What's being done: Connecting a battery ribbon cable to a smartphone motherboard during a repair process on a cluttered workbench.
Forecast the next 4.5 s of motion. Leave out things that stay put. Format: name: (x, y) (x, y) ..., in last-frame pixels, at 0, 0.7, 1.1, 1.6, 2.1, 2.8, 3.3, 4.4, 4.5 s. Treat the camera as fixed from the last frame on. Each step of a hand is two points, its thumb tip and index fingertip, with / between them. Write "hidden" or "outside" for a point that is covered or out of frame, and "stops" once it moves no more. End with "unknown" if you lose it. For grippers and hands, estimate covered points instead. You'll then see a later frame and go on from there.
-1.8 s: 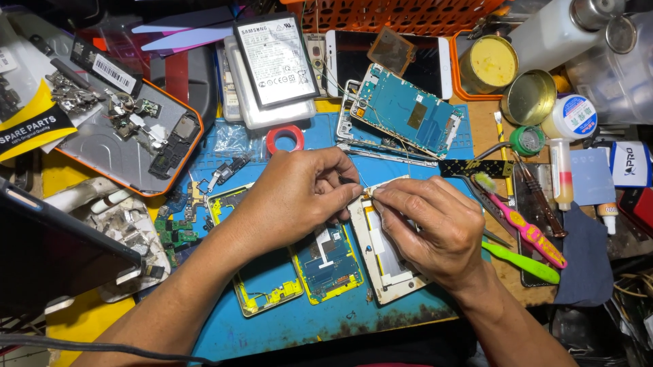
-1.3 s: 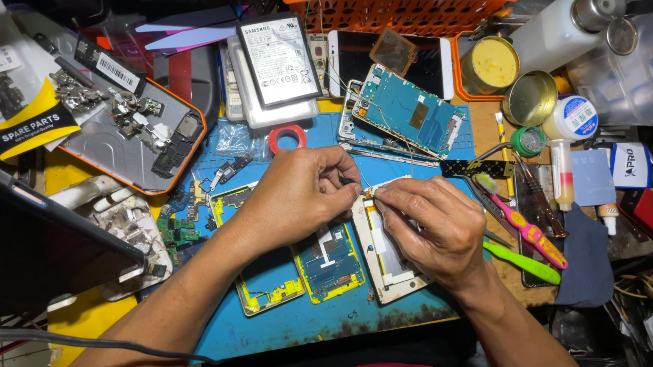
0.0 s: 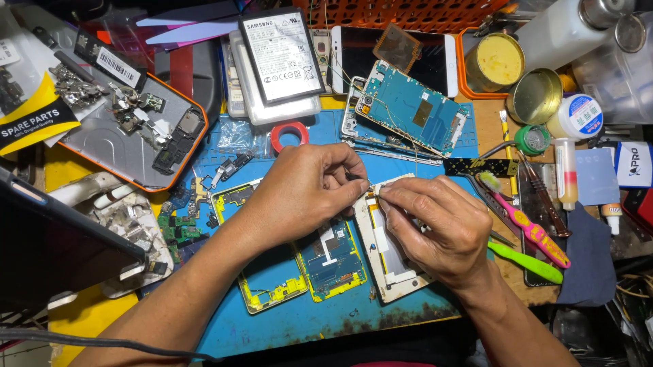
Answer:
thin wire with black-sleeved probe tip: (366, 179) (365, 180) (365, 180) (365, 179) (364, 177) (363, 177) (353, 164) (366, 182) (366, 181)
left hand: (366, 186)/(363, 190) (356, 188)/(359, 192) (355, 186)/(359, 192) (356, 187)/(360, 192) (356, 187)/(359, 189) (357, 185)/(359, 187) (360, 174)/(353, 145) (365, 188)/(370, 184) (365, 189)/(368, 186)

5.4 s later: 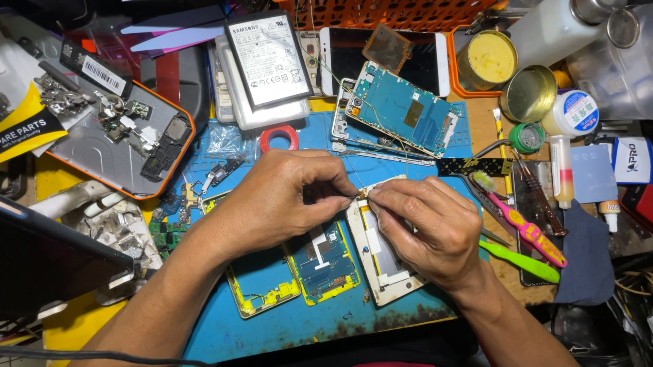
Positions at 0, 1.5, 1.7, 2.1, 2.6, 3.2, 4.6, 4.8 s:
left hand: (347, 202)/(348, 203) (346, 206)/(340, 207) stops

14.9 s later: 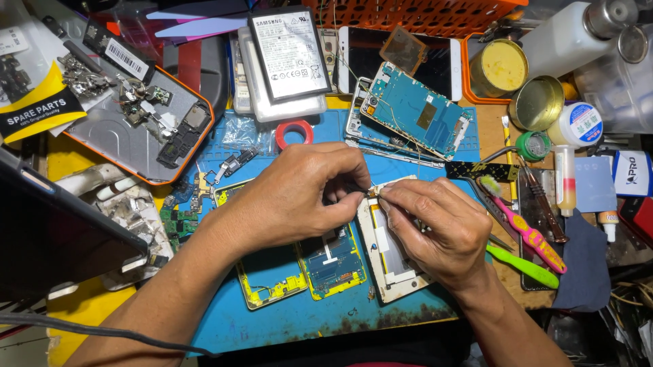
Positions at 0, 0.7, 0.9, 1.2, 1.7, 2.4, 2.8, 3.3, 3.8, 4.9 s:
thin wire with black-sleeved probe tip: (367, 185) (366, 185) (367, 184) (366, 183) (367, 182) (367, 183) (358, 181) (351, 151) (368, 159) (370, 166)
left hand: (352, 195)/(355, 196) (359, 193)/(356, 197) (361, 193)/(354, 197) (360, 193)/(356, 200) (356, 195)/(350, 200) (357, 193)/(356, 194) (356, 189)/(366, 177) (348, 164)/(353, 121) (364, 152)/(369, 147) (379, 180)/(373, 183)

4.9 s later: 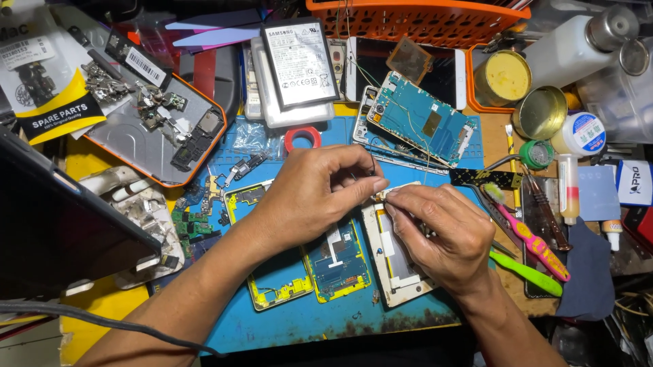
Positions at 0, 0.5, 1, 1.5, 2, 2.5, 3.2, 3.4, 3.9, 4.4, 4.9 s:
left hand: (384, 184)/(377, 187) (379, 181)/(384, 175) (383, 193)/(383, 183) (381, 192)/(381, 188) (379, 197)/(381, 188) (380, 197)/(380, 188) (377, 190)/(378, 179) (375, 190)/(376, 178) (377, 190)/(379, 182) stops

